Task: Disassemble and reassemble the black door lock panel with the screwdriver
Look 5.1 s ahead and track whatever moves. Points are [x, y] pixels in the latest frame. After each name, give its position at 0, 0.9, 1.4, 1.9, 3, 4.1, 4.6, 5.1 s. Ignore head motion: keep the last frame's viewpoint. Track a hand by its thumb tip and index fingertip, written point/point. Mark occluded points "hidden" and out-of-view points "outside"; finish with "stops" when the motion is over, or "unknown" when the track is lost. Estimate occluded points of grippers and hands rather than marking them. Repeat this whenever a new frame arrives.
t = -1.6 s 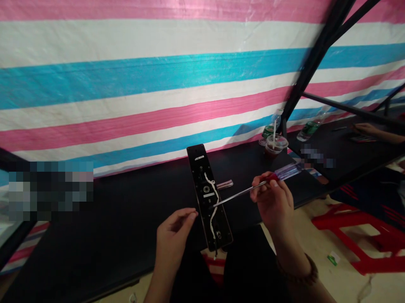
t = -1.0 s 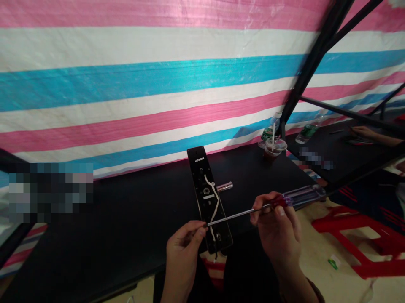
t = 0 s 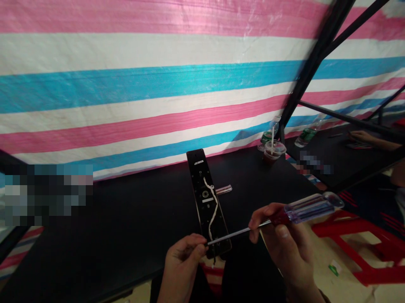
screwdriver with purple and red handle: [280, 218] [290, 228] [289, 214] [223, 128] [206, 128] [209, 130] [207, 128] [225, 139]
left hand: [205, 244]/[201, 245] [196, 233]/[194, 238] [199, 191]/[200, 183] [197, 161]/[192, 156] stops
right hand: [280, 225]/[267, 214] [274, 231]/[272, 223] [266, 204]/[272, 206] [215, 131]/[217, 132] [200, 133]/[202, 135] [198, 135]/[203, 134] [198, 135]/[202, 132] [214, 143]/[215, 146]

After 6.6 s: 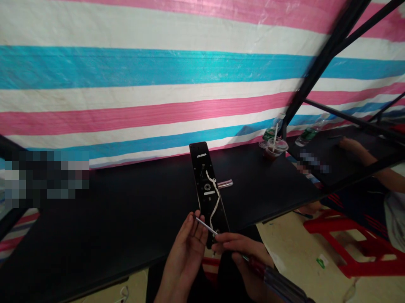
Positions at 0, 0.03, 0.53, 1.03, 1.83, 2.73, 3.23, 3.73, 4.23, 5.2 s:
screwdriver with purple and red handle: [254, 264] [255, 265] [250, 285] [257, 283] [229, 197] [199, 167] [199, 168] [200, 173] [204, 173] [255, 188]
left hand: [195, 218]/[192, 215] [195, 218]/[192, 214] [189, 216]/[185, 212] [190, 217]/[185, 213] [205, 204]/[198, 194] [204, 206]/[199, 195] [197, 182]/[197, 178] [196, 188]/[197, 182] [196, 188]/[197, 182] [176, 180]/[175, 177]
right hand: [234, 254]/[224, 251] [234, 255]/[224, 252] [231, 281]/[221, 272] [230, 280]/[219, 261] [215, 193]/[208, 192] [192, 175]/[191, 176] [196, 177]/[192, 178] [192, 180]/[194, 179] [192, 180]/[196, 176] [246, 183]/[244, 185]

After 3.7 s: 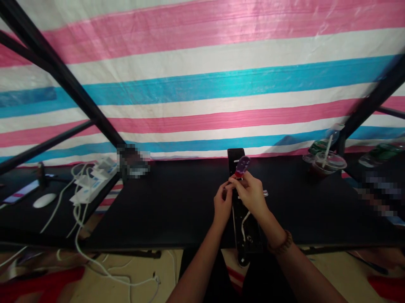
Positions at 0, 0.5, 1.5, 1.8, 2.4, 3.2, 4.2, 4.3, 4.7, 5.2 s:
screwdriver with purple and red handle: [239, 174] [242, 175] [296, 202] [299, 199] [296, 198] [291, 196] stops
left hand: [232, 188]/[232, 183] [232, 188]/[232, 183] [214, 178]/[213, 175] [150, 159]/[145, 158] [201, 178]/[203, 177] [190, 176]/[191, 177] [191, 178]/[193, 177] [191, 178]/[194, 177] [193, 179]/[196, 178] [195, 180]/[198, 180]
right hand: [231, 179]/[232, 179] [231, 179]/[234, 176] [285, 194]/[282, 197] [280, 196]/[275, 198] [277, 196]/[273, 197] [273, 196]/[269, 198] stops

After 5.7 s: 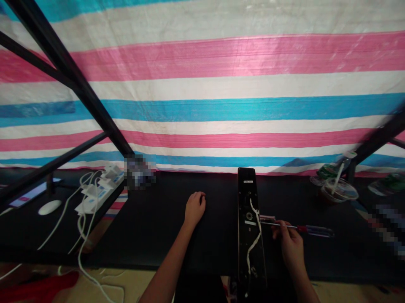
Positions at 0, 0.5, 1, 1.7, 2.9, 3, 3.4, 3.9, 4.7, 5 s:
screwdriver with purple and red handle: [301, 229] [323, 241] [271, 212] [266, 211] [256, 206] [251, 207] [249, 210] [252, 206] [248, 200] [239, 200]
left hand: [203, 197]/[206, 196] [239, 219]/[237, 211] [245, 222]/[238, 214] [245, 223]/[239, 213] [242, 211]/[246, 207] [241, 212]/[245, 207] [242, 211]/[247, 212] [243, 212]/[249, 211] [244, 208]/[245, 206] [240, 208]/[243, 210]
right hand: [280, 222]/[275, 223] [295, 223]/[289, 221] [256, 210]/[249, 211] [254, 210]/[247, 211] [244, 208]/[238, 207] [245, 212]/[237, 211] [242, 211]/[239, 211] [244, 209]/[244, 208] [244, 206]/[238, 210] [240, 206]/[240, 207]

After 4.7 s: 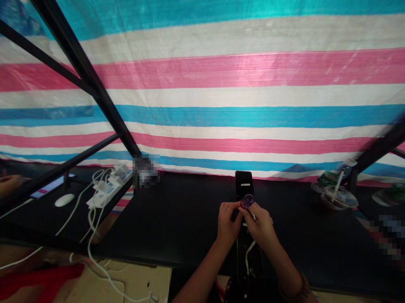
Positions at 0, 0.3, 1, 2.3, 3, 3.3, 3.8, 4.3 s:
screwdriver with purple and red handle: [245, 203] [237, 202] [247, 202] [275, 203] [289, 177] [275, 171] [274, 167] [270, 163]
left hand: [241, 211]/[243, 208] [238, 210]/[241, 212] [240, 211]/[244, 214] [238, 211]/[241, 210] [206, 213]/[209, 210] [213, 211]/[213, 204] [241, 223]/[235, 209] [240, 223]/[235, 209]
right hand: [241, 208]/[236, 211] [237, 208]/[237, 209] [241, 207]/[237, 203] [260, 207]/[256, 203] [274, 176]/[268, 176] [265, 172]/[260, 173] [265, 168]/[260, 169] [262, 165]/[257, 167]

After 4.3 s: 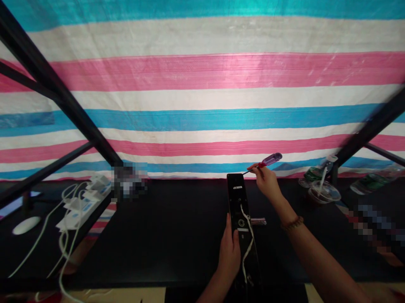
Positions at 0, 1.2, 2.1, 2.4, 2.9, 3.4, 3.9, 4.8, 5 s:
screwdriver with purple and red handle: [261, 165] [252, 181] [262, 174] [263, 164] [262, 164] [257, 159] [257, 161] [251, 160] [249, 161]
right hand: [253, 168]/[249, 169] [247, 182]/[239, 178] [253, 175]/[247, 176] [254, 169]/[249, 172] [253, 168]/[249, 170] [249, 163]/[246, 166] [250, 166]/[248, 169] [245, 165]/[244, 167] [246, 167]/[244, 168]

